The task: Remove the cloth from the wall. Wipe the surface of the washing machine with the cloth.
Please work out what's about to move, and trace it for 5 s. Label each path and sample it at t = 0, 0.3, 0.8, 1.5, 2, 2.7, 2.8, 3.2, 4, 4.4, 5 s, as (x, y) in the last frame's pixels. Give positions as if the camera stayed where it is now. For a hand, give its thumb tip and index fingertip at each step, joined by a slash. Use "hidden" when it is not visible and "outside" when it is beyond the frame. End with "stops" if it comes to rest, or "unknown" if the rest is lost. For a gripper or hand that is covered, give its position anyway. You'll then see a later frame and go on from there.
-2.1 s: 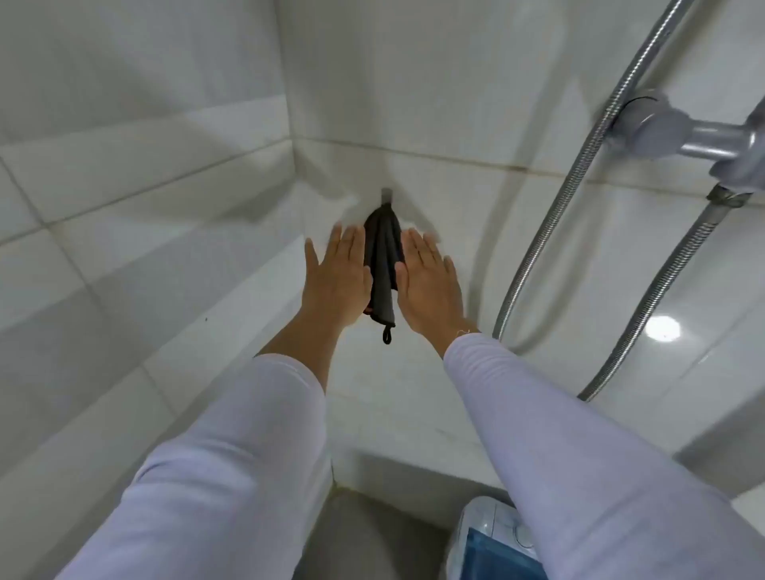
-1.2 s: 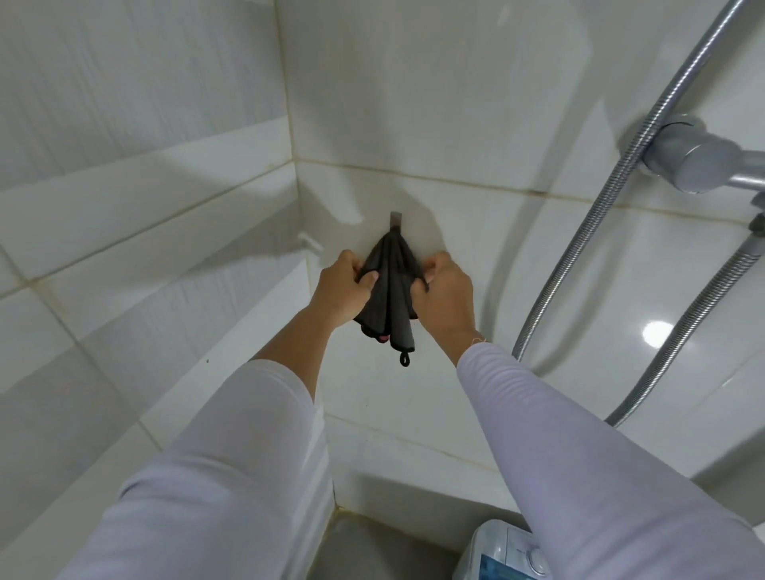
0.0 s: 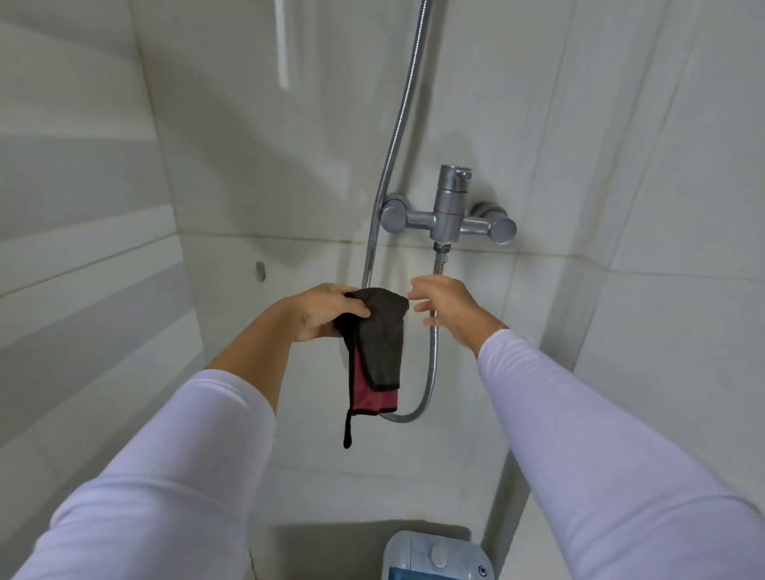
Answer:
dark gray and red cloth: (377, 347) (445, 347) (539, 426) (495, 521) (488, 572) outside (496, 568) (472, 541) (487, 577) (479, 559) outside
left hand: (371, 315)/(380, 309) (436, 315)/(451, 315) (524, 396)/(480, 379) (486, 513)/(479, 497) (488, 548)/(472, 563) outside/(441, 579) outside/(434, 565) outside/(434, 557) stops
right hand: (410, 290)/(406, 292) (469, 351)/(461, 349) (550, 387)/(542, 386) (504, 531)/(511, 524) (494, 557)/(495, 565) outside/(498, 568) (500, 572)/(493, 553) (480, 552)/(476, 538) outside/(481, 572) (490, 569)/(475, 548) outside/(490, 579)

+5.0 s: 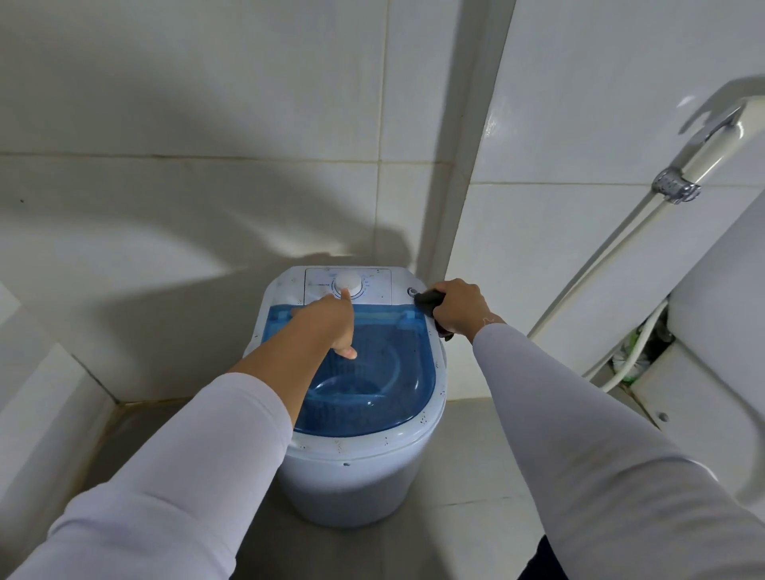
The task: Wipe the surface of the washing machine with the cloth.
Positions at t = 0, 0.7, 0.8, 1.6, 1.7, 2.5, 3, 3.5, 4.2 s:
dark gray and red cloth: (429, 304) (456, 342) (452, 334) (444, 390) (442, 399) (396, 445) (421, 426) (375, 402) (339, 440)
left hand: (350, 356)/(343, 283) (361, 365)/(347, 299) (364, 390)/(347, 309) (343, 430)/(340, 332) (344, 430)/(338, 332) (344, 427)/(334, 334) (355, 420)/(304, 340) (372, 451)/(247, 457) (382, 444)/(264, 451)
right hand: (441, 304)/(424, 296) (451, 345)/(442, 338) (451, 336)/(439, 332) (439, 389)/(438, 383) (439, 399)/(436, 389) (405, 450)/(399, 436) (440, 429)/(402, 413) (397, 387)/(354, 405) (366, 432)/(343, 461)

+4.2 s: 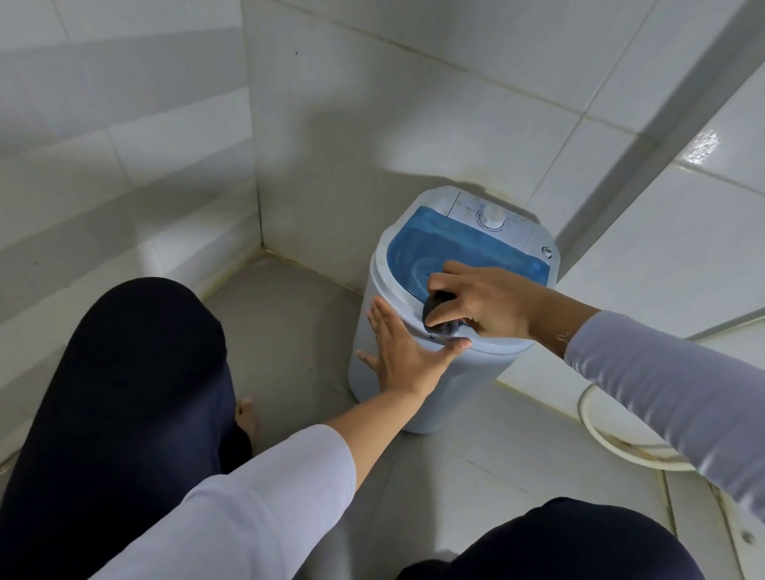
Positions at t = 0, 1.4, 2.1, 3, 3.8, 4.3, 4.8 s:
dark gray and red cloth: (440, 312) (393, 272) (390, 233) (398, 222) (433, 175) (428, 204) (436, 185)
left hand: (470, 336)/(377, 296) (412, 289)/(350, 251) (415, 291)/(361, 255) (403, 261)/(378, 223) (416, 236)/(395, 207) (417, 235)/(402, 210) (415, 238)/(403, 209)
right hand: (463, 319)/(436, 327) (415, 263)/(379, 268) (407, 225)/(387, 225) (416, 219)/(387, 224) (450, 169)/(426, 165) (435, 203)/(418, 194) (444, 176)/(429, 173)

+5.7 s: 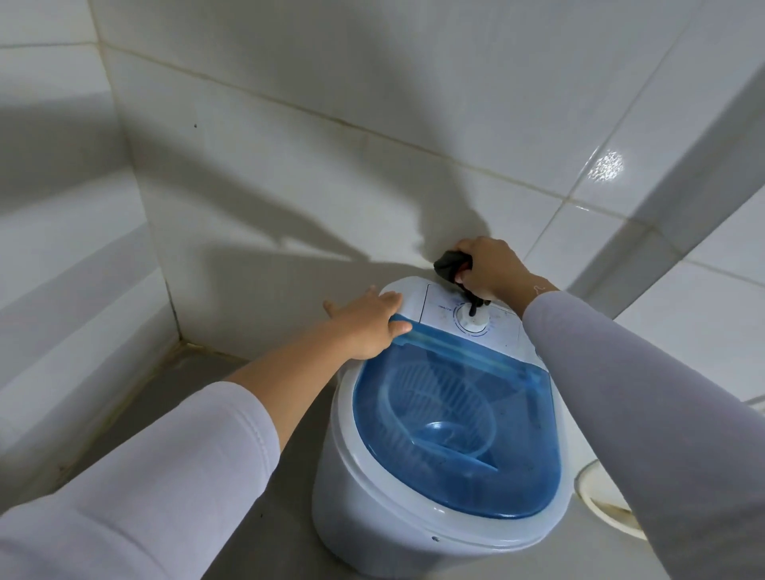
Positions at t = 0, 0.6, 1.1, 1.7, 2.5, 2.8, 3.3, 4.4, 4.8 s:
dark gray and red cloth: (453, 267) (440, 297) (458, 319) (468, 290) (505, 307) (506, 325) (510, 330) (515, 309) (475, 302)
left hand: (403, 319)/(389, 315) (398, 319)/(397, 302) (396, 320)/(393, 312) (430, 306)/(424, 276) (432, 306)/(425, 276) (432, 306)/(424, 277) (431, 306)/(422, 284) (433, 309)/(425, 276) (404, 355)/(365, 300)
right hand: (465, 269)/(451, 256) (460, 293)/(428, 289) (465, 321)/(448, 328) (481, 291)/(455, 295) (517, 308)/(492, 296) (516, 327)/(500, 314) (533, 328)/(493, 320) (536, 306)/(499, 297) (492, 302)/(461, 287)

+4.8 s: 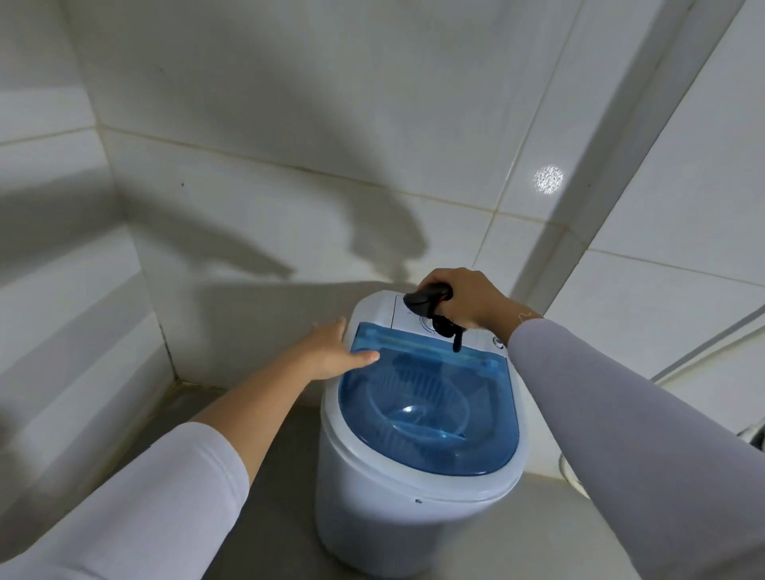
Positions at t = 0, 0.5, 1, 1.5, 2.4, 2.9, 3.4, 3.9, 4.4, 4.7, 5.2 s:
dark gray and red cloth: (430, 303) (363, 332) (358, 327) (379, 336) (436, 355) (476, 366) (521, 362) (351, 341) (340, 347) (353, 346) (419, 359)
left hand: (377, 354)/(341, 314) (356, 424)/(335, 345) (355, 426)/(333, 347) (355, 423)/(337, 347) (353, 422)/(333, 347) (352, 421)/(332, 348) (356, 420)/(336, 348) (358, 418)/(331, 371) (358, 419)/(331, 366) (356, 418)/(321, 363) (355, 417)/(323, 361)
right hand: (443, 300)/(418, 292) (379, 337)/(356, 327) (350, 339)/(347, 317) (384, 348)/(373, 333) (448, 361)/(434, 350) (488, 372)/(467, 355) (532, 350)/(507, 336) (359, 331)/(345, 317) (327, 357)/(335, 326) (365, 366)/(359, 341) (434, 380)/(423, 355)

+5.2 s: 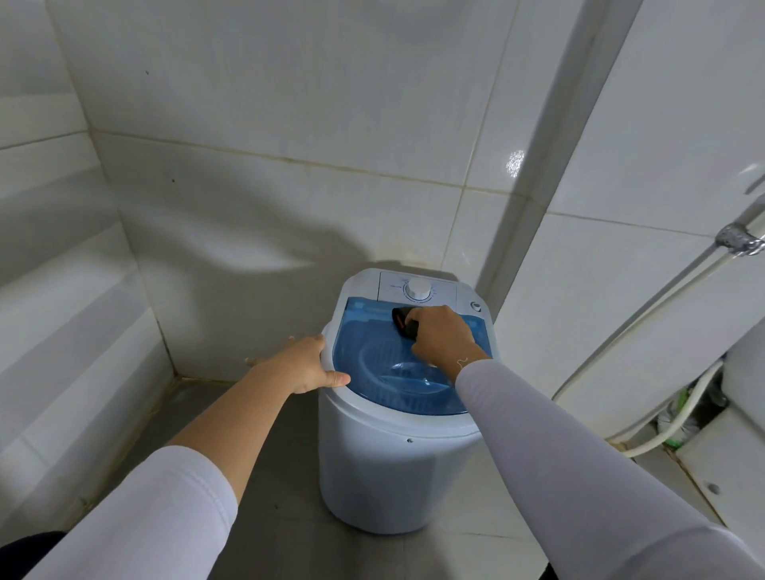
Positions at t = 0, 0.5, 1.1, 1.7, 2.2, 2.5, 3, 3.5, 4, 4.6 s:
dark gray and red cloth: (404, 322) (472, 335) (365, 310) (353, 338) (408, 343) (453, 350) (500, 358) (348, 341) (412, 362) (449, 354)
left hand: (350, 377)/(317, 333) (352, 375)/(325, 333) (352, 375)/(322, 332) (350, 378)/(319, 337) (349, 377)/(317, 334) (349, 377)/(318, 336) (348, 366)/(324, 331) (340, 332)/(327, 309) stops
right hand: (419, 338)/(408, 319) (481, 354)/(473, 338) (386, 322)/(362, 287) (368, 353)/(347, 327) (417, 361)/(403, 333) (470, 368)/(447, 342) (511, 371)/(497, 359) (362, 356)/(341, 330) (426, 383)/(410, 356) (461, 371)/(447, 349)

